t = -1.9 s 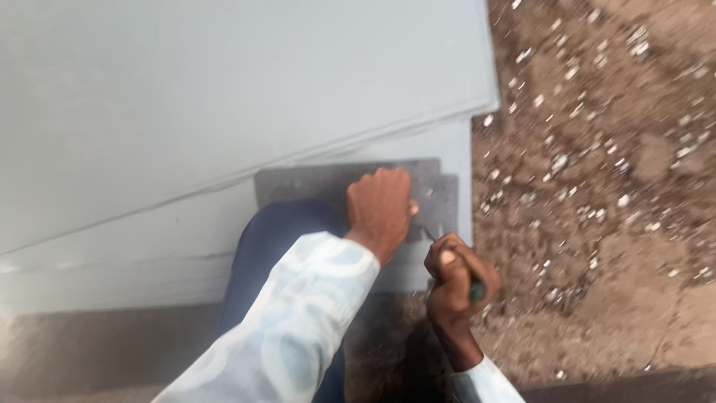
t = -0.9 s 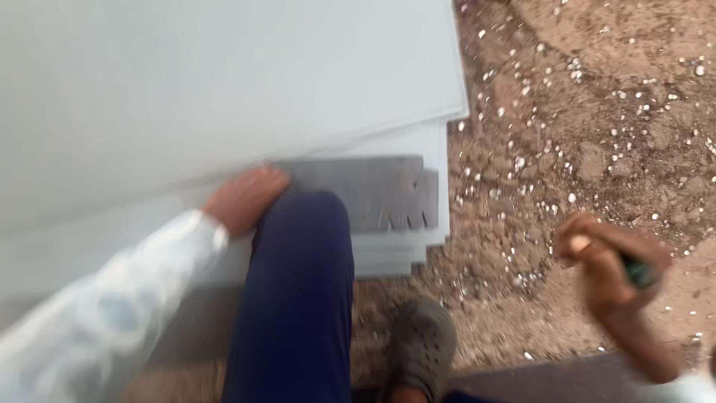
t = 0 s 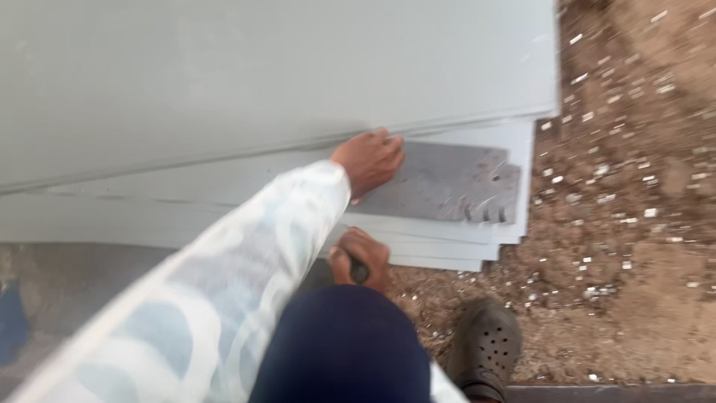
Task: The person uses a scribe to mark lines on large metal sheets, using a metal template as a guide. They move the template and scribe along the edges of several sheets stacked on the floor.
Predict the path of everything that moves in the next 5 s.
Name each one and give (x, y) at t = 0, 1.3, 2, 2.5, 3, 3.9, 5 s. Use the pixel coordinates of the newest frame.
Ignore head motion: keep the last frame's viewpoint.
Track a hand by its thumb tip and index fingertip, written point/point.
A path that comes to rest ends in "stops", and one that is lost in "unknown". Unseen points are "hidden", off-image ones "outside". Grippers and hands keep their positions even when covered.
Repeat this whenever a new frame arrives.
dark notched metal template: (425, 179) (310, 356) (310, 356) (310, 356) (318, 337) (431, 190) (431, 184)
green-handled scribe: (355, 264) (555, 196) (563, 216) (602, 154) (520, 249) (543, 209) (511, 227)
bunch of large light gray metal sheets: (280, 73) (275, 65) (286, 77) (338, 81) stops
left hand: (356, 189)/(389, 151) (358, 175)/(361, 176) (326, 202)/(340, 205) (358, 196)/(368, 183) (309, 315)/(301, 294) (343, 169)/(319, 137) (325, 206)/(341, 148)
right hand: (333, 253)/(336, 257) (539, 157)/(537, 164) (540, 168)/(535, 177) (565, 149)/(561, 135) (502, 216)/(502, 231) (517, 217)/(520, 210) (497, 220)/(504, 211)

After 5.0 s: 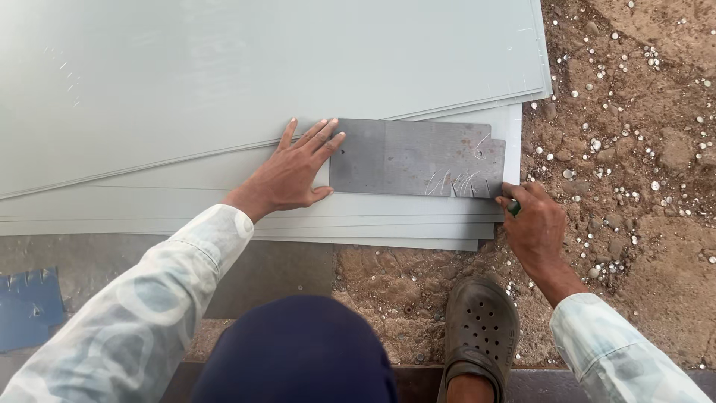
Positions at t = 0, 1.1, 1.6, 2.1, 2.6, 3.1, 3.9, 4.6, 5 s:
dark notched metal template: (416, 157) (415, 148) (415, 150) (412, 156) (410, 158) (411, 151) (429, 173) (417, 143) (442, 131)
green-handled scribe: (511, 206) (539, 184) (515, 176) (537, 155) (518, 232) (508, 223) (654, 218) (316, 217) (376, 177)
left hand: (329, 189)/(341, 134) (459, 182)/(447, 172) (459, 175)/(449, 168) (457, 176)/(449, 171) (459, 175)/(449, 171) (459, 169)/(452, 166) (369, 152)/(374, 152) (348, 165)/(352, 149) (394, 108)/(403, 91)
right hand: (498, 200)/(504, 191) (524, 171)/(509, 181) (501, 166)/(494, 177) (533, 141)/(529, 153) (517, 212)/(515, 220) (504, 200)/(492, 216) (616, 191)/(593, 195) (309, 197)/(308, 194) (357, 176)/(358, 176)

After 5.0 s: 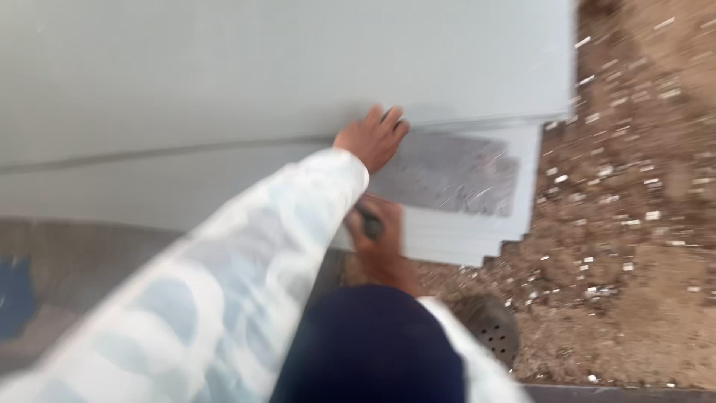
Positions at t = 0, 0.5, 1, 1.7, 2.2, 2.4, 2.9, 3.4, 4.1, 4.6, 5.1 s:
dark notched metal template: (436, 172) (414, 221) (288, 328) (288, 328) (288, 328) (288, 328) (361, 279) (462, 210) (453, 207) (448, 207) (440, 198)
green-handled scribe: (367, 219) (702, 250) (577, 133) (531, 212) (606, 163) (567, 215) (569, 260) (577, 180) (571, 166) (554, 221) (530, 243)
bunch of large light gray metal sheets: (285, 69) (285, 69) (264, 53) (292, 80) (303, 77) (332, 82) (332, 82) (332, 82) (326, 86) (298, 97) (298, 97)
left hand: (386, 140)/(397, 123) (351, 199)/(370, 171) (353, 240)/(355, 229) (354, 172)/(360, 174) (387, 165)/(400, 169) (299, 299)/(296, 254) (330, 232)/(332, 237) (358, 206)/(340, 176) (370, 232)/(350, 192) (372, 227)/(352, 191) (357, 215)/(350, 189)
right hand: (347, 217)/(348, 217) (667, 257)/(663, 257) (560, 93)/(564, 105) (516, 176)/(522, 172) (569, 137)/(568, 137) (563, 218)/(554, 208) (537, 241)/(532, 235) (559, 185)/(554, 171) (547, 166)/(551, 166) (540, 220)/(531, 214) (517, 241)/(519, 224)

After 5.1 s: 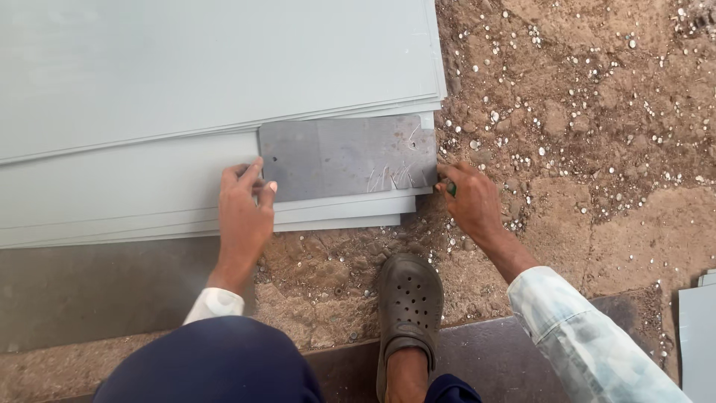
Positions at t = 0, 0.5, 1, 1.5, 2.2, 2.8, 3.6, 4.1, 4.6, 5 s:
dark notched metal template: (348, 156) (354, 161) (358, 160) (354, 168) (339, 157) (328, 153) (326, 157) (343, 170) (342, 171) (343, 163)
green-handled scribe: (450, 187) (454, 196) (453, 198) (439, 208) (475, 162) (443, 161) (475, 176) (436, 219) (441, 221) (430, 212)
left hand: (272, 186)/(261, 162) (274, 195)/(272, 140) (265, 202)/(275, 141) (272, 198)/(271, 147) (389, 168)/(379, 153) (386, 163)/(374, 154) (377, 163)/(362, 156) (229, 163)/(231, 122) (253, 202)/(251, 154) (252, 206)/(251, 153)
right hand: (438, 187)/(438, 171) (445, 191)/(448, 176) (448, 191)/(448, 174) (442, 210)/(436, 179) (470, 148)/(451, 154) (434, 155)/(429, 170) (455, 155)/(453, 159) (430, 203)/(430, 191) (441, 212)/(439, 190) (424, 191)/(424, 188)

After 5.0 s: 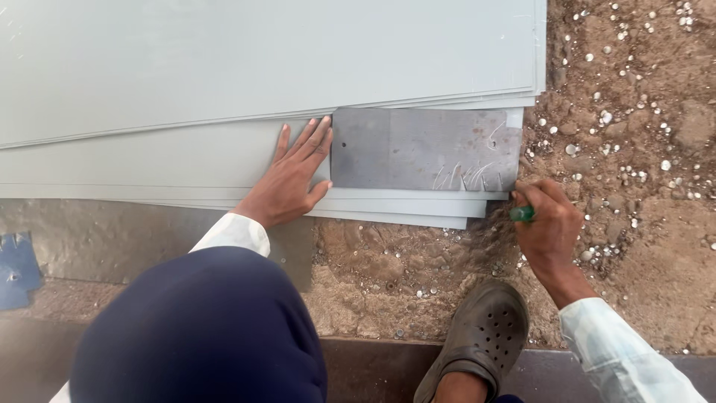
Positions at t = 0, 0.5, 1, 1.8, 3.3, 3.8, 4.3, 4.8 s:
dark notched metal template: (424, 149) (432, 150) (444, 172) (414, 148) (410, 147) (455, 171) (452, 146) (461, 141)
green-handled scribe: (518, 214) (529, 219) (526, 244) (595, 126) (520, 217) (644, 279) (496, 265) (353, 245)
left hand: (326, 185)/(329, 132) (335, 192)/(336, 136) (336, 183)/(353, 141) (475, 161)/(463, 154) (457, 157)/(458, 164) (387, 148)/(390, 146) (382, 149)/(377, 148) (394, 141)/(390, 144)
right hand: (515, 189)/(517, 185) (525, 193)/(527, 187) (543, 225)/(538, 208) (570, 115)/(570, 138) (510, 204)/(498, 218) (608, 252)/(596, 261) (492, 259)/(496, 254) (330, 202)/(339, 202)

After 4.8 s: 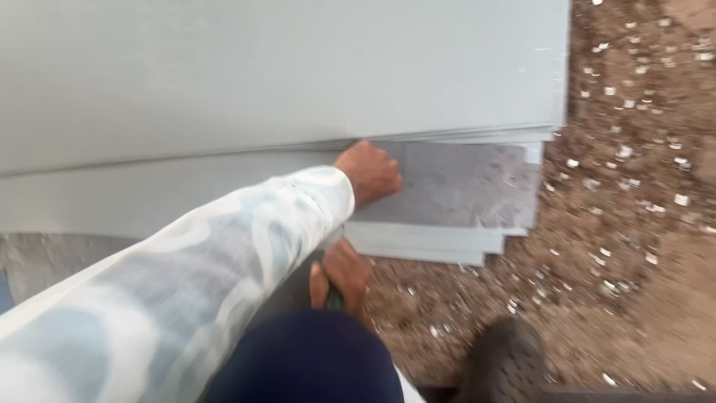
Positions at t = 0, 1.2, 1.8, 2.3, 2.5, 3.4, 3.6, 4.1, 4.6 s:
dark notched metal template: (442, 184) (260, 315) (260, 315) (260, 315) (260, 315) (222, 320) (327, 274) (415, 175) (419, 182)
green-handled scribe: (332, 293) (583, 122) (558, 182) (573, 204) (603, 213) (563, 207) (560, 244) (532, 229) (519, 227)
bunch of large light gray metal sheets: (282, 73) (262, 13) (289, 66) (274, 66) (281, 76) (282, 60) stops
left hand: (376, 181)/(372, 184) (356, 207)/(354, 191) (355, 170)/(359, 173) (343, 207)/(347, 200) (324, 178)/(335, 176) (272, 345)/(275, 347) (303, 240)/(312, 242) (328, 189)/(322, 170) (319, 190)/(320, 138)
right hand: (309, 246)/(319, 246) (569, 82)/(579, 79) (525, 175)/(523, 182) (541, 162)/(541, 174) (565, 163)/(570, 169) (538, 208)/(556, 188) (524, 219)/(524, 215) (512, 239)/(524, 216) (513, 227)/(517, 211)

